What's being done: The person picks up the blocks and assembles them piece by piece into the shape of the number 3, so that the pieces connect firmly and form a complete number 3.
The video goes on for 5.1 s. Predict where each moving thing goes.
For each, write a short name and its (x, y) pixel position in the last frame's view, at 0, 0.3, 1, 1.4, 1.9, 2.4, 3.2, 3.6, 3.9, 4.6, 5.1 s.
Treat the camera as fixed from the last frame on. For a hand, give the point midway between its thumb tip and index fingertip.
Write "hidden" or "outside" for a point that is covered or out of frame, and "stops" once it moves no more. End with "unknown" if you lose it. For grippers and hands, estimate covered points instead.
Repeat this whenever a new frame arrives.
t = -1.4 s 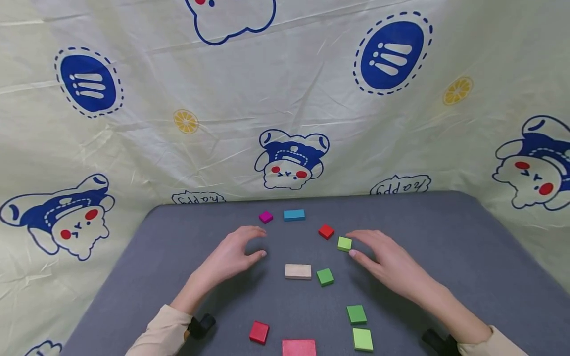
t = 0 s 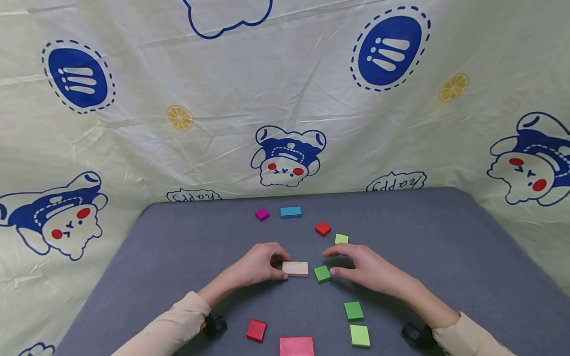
green square block: (322, 274) (322, 274) (322, 273) (322, 273) (321, 272) (312, 268) (304, 267) stops
right hand: (336, 262) (335, 263) (332, 266) (332, 270) (331, 271) (322, 267) (315, 267) (314, 268) (314, 268) (328, 257) (350, 243)

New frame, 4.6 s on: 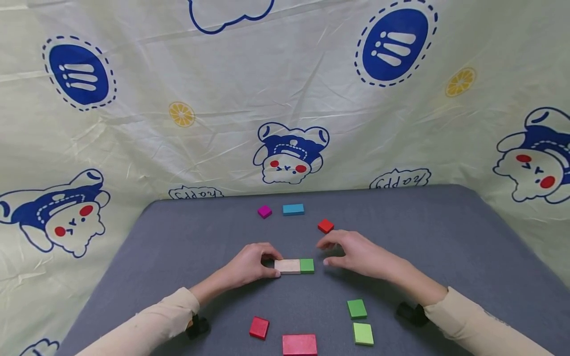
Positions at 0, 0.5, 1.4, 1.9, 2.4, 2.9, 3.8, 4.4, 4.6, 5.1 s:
light green square block: (344, 237) (344, 237) (344, 237) (339, 238) (325, 240) (313, 246) (307, 249) stops
right hand: (331, 254) (353, 241) (355, 238) (350, 238) (336, 240) (324, 246) (318, 248) stops

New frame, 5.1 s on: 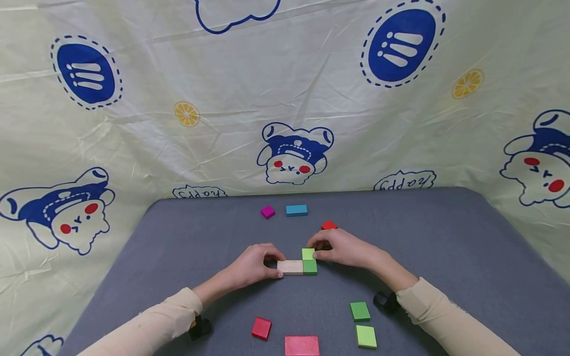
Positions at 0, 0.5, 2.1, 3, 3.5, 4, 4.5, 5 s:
green square block: (360, 311) (360, 311) (360, 311) (330, 293) (319, 288) (315, 284) stops
right hand: (320, 251) (329, 243) (369, 310) (341, 292) (331, 287) (326, 283) stops

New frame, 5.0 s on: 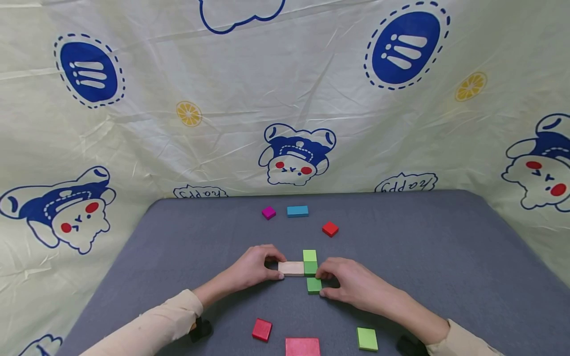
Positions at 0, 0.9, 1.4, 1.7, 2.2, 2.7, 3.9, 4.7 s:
light green square block: (367, 339) (367, 339) (367, 339) (367, 339) (367, 339) (367, 339) (366, 339) (341, 317)
right hand: (328, 285) (325, 282) (325, 281) (328, 280) (341, 284) (361, 306) (376, 341) (351, 318)

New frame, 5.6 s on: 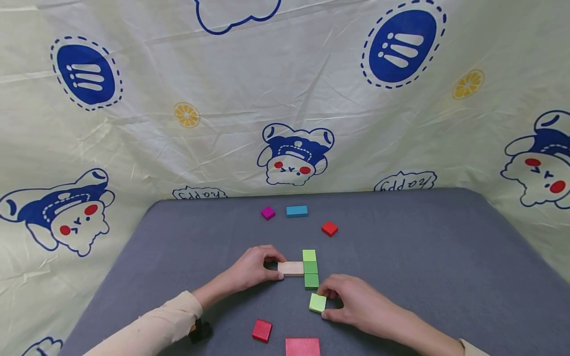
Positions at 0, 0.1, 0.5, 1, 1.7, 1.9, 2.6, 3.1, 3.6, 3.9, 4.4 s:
right hand: (330, 305) (328, 305) (325, 303) (324, 302) (323, 301) (323, 300) (321, 300) (321, 301) (322, 300) (329, 293) (327, 278)

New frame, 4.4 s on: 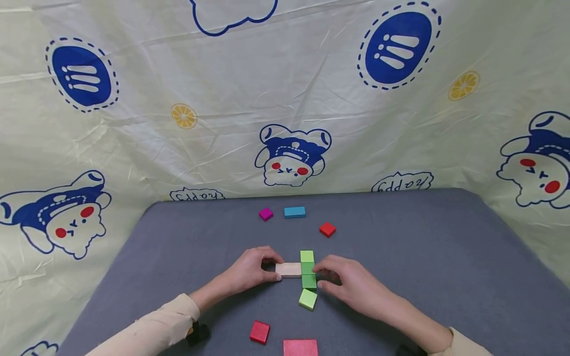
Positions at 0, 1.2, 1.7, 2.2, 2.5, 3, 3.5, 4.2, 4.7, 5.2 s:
left hand: (293, 269) (293, 269) (293, 269) (293, 269) (293, 270) (279, 262) (281, 281) (307, 335) (307, 345) (307, 345)

